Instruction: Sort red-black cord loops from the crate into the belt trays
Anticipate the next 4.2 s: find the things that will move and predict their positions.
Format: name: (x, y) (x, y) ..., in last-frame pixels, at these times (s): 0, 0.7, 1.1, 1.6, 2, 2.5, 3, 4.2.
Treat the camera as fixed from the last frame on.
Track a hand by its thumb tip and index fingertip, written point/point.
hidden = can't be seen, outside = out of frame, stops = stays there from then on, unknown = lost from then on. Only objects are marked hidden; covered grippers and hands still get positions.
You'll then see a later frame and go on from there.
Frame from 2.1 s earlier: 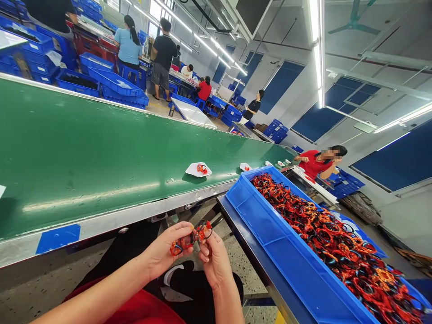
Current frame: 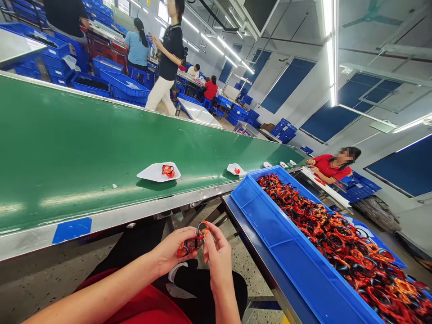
small bunch of red-black cord loops: (188, 246) (187, 232) (182, 224) (184, 224) (189, 224) (189, 231) (192, 234) (184, 239)
red-black cord loop: (203, 229) (219, 201) (222, 170) (212, 169) stops
left hand: (200, 231)/(202, 234) (191, 223)/(197, 219) (183, 214)/(191, 209) (184, 215)/(193, 208) (188, 216)/(193, 213) (191, 223)/(196, 222) (194, 226)/(198, 228) (194, 224)/(195, 228)
right hand: (206, 230)/(204, 223) (221, 202)/(220, 198) (224, 172)/(229, 169) (197, 221)/(194, 218) (202, 221)/(198, 223) (207, 224)/(202, 226) (203, 227)/(198, 230) (207, 229)/(203, 234)

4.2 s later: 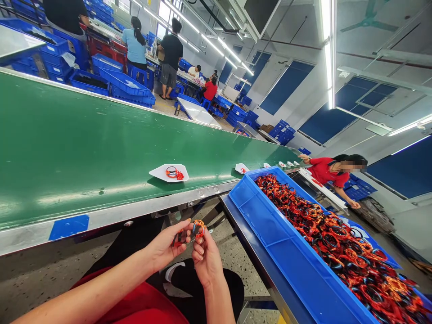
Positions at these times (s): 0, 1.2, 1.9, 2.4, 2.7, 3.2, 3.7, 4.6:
red-black cord loop: (198, 229) (225, 170) (215, 168) stops
red-black cord loop: hidden (177, 226) (176, 224) (198, 227) (200, 227) (201, 227) (202, 230) (194, 233)
left hand: (192, 222)/(193, 227) (183, 217)/(185, 216) (176, 206)/(187, 211) (182, 211)/(193, 216) (186, 216)/(193, 218) (191, 223)/(195, 221) (197, 230)/(196, 223) (199, 235)/(197, 234)
right hand: (204, 228)/(200, 232) (222, 172)/(222, 171) (185, 229)/(182, 225) (208, 227)/(203, 228) (209, 228)/(204, 228) (210, 231)/(203, 232) (210, 232)/(204, 232) (197, 238)/(190, 236)

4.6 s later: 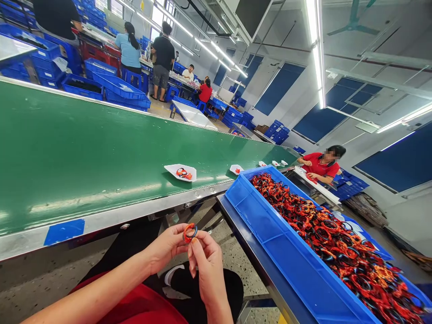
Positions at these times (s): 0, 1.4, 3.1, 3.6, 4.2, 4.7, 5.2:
red-black cord loop: (190, 233) (224, 182) hidden hidden (211, 157) (211, 157) hidden
left hand: (196, 234)/(194, 234) (219, 187)/(216, 189) unknown
right hand: (193, 238)/(187, 236) (283, 215)/(286, 209) unknown

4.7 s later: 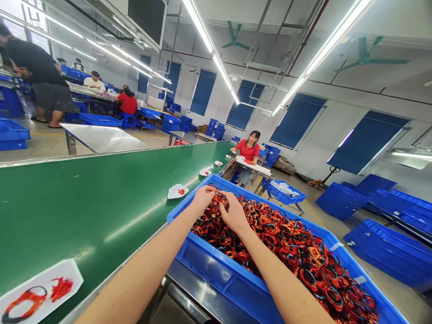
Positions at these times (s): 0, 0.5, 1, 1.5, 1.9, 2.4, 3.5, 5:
red-black cord loop: hidden (220, 193) (227, 192) (228, 192) (230, 192) (189, 187) (116, 241) (116, 241)
red-black cord loop: hidden hidden hidden hidden hidden hidden (212, 205) (296, 196)
left hand: (217, 189)/(217, 191) (218, 186)/(218, 188) (222, 187)/(222, 188) (218, 185)/(222, 186) (219, 185)/(221, 186) (185, 184)/(184, 180) (213, 212)/(214, 199) (212, 230)/(210, 212)
right hand: (221, 203)/(218, 193) (224, 196)/(222, 195) (224, 196)/(223, 194) (229, 191)/(227, 199) (229, 190)/(226, 198) (219, 206)/(216, 204) (210, 203)/(206, 204) (300, 209)/(288, 205)

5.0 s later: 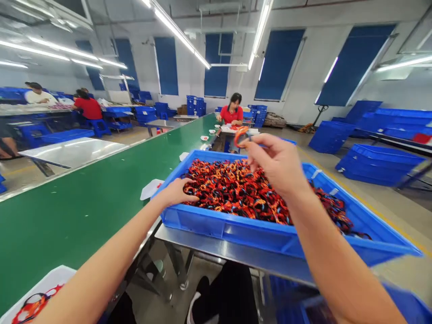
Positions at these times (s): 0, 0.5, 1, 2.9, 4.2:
red-black cord loop: (241, 137) outside hidden hidden hidden
handful of red-black cord loops: hidden hidden hidden (122, 258) outside
right hand: (245, 147)/(238, 149) outside (410, 237)/(389, 228) (125, 267)/(110, 238) outside

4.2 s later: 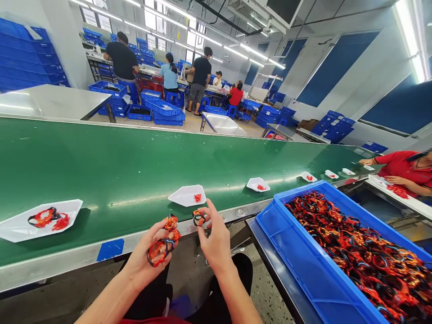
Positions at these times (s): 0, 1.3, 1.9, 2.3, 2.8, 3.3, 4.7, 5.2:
handful of red-black cord loops: (163, 245) (135, 257) (139, 266) (146, 269) (150, 271) (153, 268) (152, 269) (154, 261)
red-black cord loop: (199, 218) (171, 214) outside stops
red-black cord loop: hidden hidden hidden (154, 234) (160, 235) (182, 223) (163, 204) (163, 204)
left hand: (169, 223)/(173, 224) (142, 233)/(149, 231) (148, 237)/(155, 237) (159, 238)/(165, 234) (158, 239)/(164, 245) (158, 237)/(169, 237) (157, 238)/(165, 238) (157, 236)/(165, 235)
right hand: (204, 225)/(208, 200) (193, 207)/(186, 213) (153, 241)/(150, 231) (162, 246)/(156, 238) (163, 246)/(159, 242) (192, 222)/(189, 225) (168, 251)/(165, 248) (168, 249)/(171, 247)

